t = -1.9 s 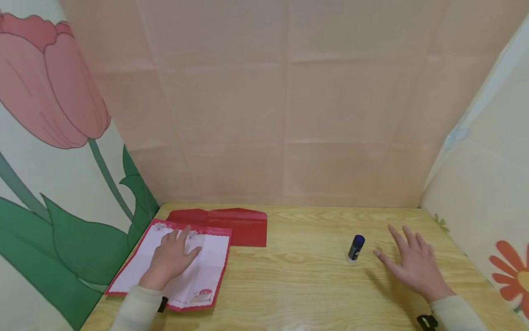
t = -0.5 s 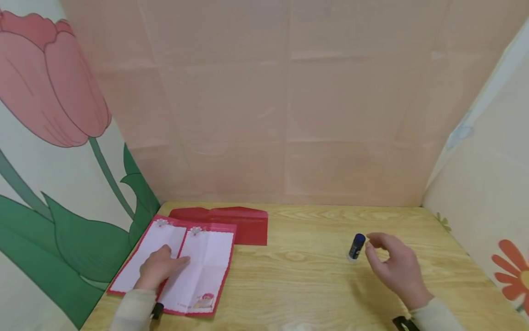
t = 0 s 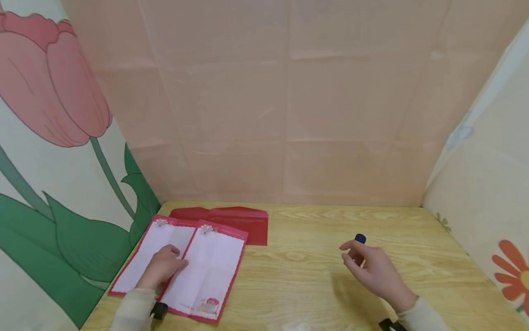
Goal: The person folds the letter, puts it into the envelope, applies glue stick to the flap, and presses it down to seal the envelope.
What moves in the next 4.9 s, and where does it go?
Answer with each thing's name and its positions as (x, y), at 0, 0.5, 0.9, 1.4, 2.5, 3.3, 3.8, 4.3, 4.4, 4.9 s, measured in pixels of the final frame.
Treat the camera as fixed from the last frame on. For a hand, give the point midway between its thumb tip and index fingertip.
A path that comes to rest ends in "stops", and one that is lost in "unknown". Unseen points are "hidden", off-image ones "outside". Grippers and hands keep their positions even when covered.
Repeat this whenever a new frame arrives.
white letter paper with red border: (207, 270) (212, 270) (229, 266) (259, 250) (286, 264) (289, 281) (288, 278) (289, 283) (289, 285) (290, 279)
left hand: (191, 259) (202, 252) (215, 246) (240, 239) (263, 253) (265, 253) (271, 252) (274, 259) stops
right hand: (350, 253) (344, 257) (339, 259) (323, 256) (326, 253) (327, 253) (324, 252) (322, 255) stops

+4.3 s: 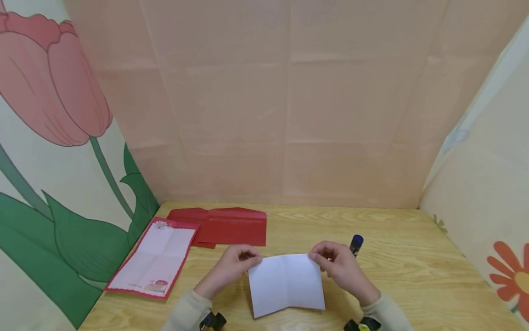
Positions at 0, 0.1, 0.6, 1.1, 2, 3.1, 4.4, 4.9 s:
white letter paper with red border: (287, 283) (287, 285) (288, 279) (291, 281) (287, 290) (277, 276) (278, 273) (275, 284)
left hand: (272, 259) (272, 260) (273, 258) (283, 258) (285, 260) (265, 250) (271, 251) (279, 255)
right hand: (320, 255) (320, 256) (318, 257) (306, 254) (287, 263) (307, 259) (305, 254) (293, 261)

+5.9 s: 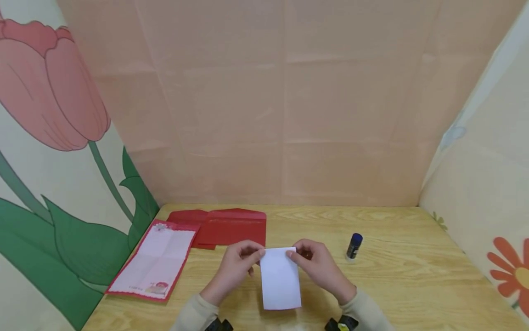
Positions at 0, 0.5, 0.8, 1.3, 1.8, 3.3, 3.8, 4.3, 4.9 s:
white letter paper with red border: (280, 279) (285, 282) (287, 280) (287, 283) (290, 294) (273, 276) (270, 271) (272, 278) (274, 279)
left hand: (275, 252) (277, 256) (278, 258) (282, 262) (289, 263) (271, 248) (267, 246) (270, 254) (272, 254)
right hand: (299, 255) (299, 252) (299, 249) (294, 254) (290, 266) (298, 267) (302, 267) (302, 268) (297, 269)

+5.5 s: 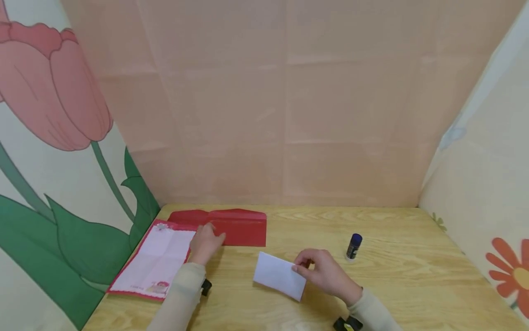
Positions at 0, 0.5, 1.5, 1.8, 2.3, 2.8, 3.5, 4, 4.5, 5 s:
white letter paper with red border: (280, 275) (281, 275) (282, 275) (281, 275) (282, 276) (282, 277) (283, 276) (285, 273) (288, 270) (290, 242)
red envelope: (236, 228) (236, 228) (236, 226) (237, 225) (237, 223) (239, 223) (240, 214) (257, 227) (267, 237) (280, 263)
left hand: (230, 234) (229, 240) (224, 239) (224, 237) (228, 244) (227, 242) (237, 239) (237, 249) (242, 251) (251, 263)
right hand: (302, 269) (303, 270) (303, 270) (302, 271) (302, 271) (303, 271) (304, 271) (307, 266) (312, 262) (321, 244)

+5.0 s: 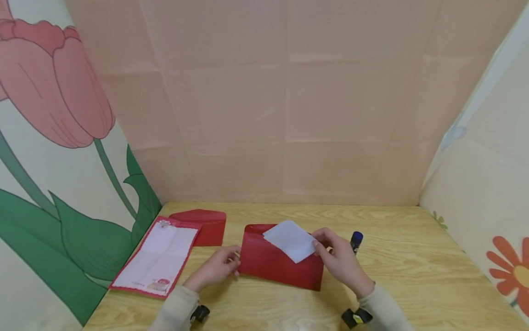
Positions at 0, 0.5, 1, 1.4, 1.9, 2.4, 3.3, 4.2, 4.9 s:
white letter paper with red border: (291, 240) (299, 225) (300, 229) (301, 231) (295, 232) (293, 236) (292, 238) (288, 248) hidden
red envelope: (281, 260) (287, 260) (288, 260) stops
left hand: (252, 260) (256, 263) (255, 264) (256, 265) (258, 265) (257, 265) (258, 269) (261, 270) (262, 272)
right hand: (321, 241) (329, 230) (331, 231) (332, 231) (326, 235) (324, 237) (323, 240) (311, 254) (308, 258)

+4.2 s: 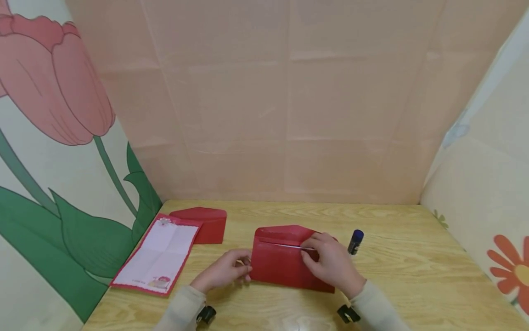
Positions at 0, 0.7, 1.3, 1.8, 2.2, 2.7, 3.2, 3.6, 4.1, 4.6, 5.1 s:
red envelope: (293, 258) (293, 260) (293, 258) (293, 261) (294, 263) (294, 264) (293, 267) (291, 276) (290, 275) (289, 267) (289, 267)
left hand: (262, 268) (263, 271) (263, 273) (264, 273) (264, 271) (264, 271) (263, 273) (263, 284) (263, 286) (272, 279) (272, 277)
right hand: (311, 252) (308, 256) (305, 257) (302, 257) (302, 260) (303, 260) (304, 261) (306, 273) (307, 277) (305, 268) (305, 269)

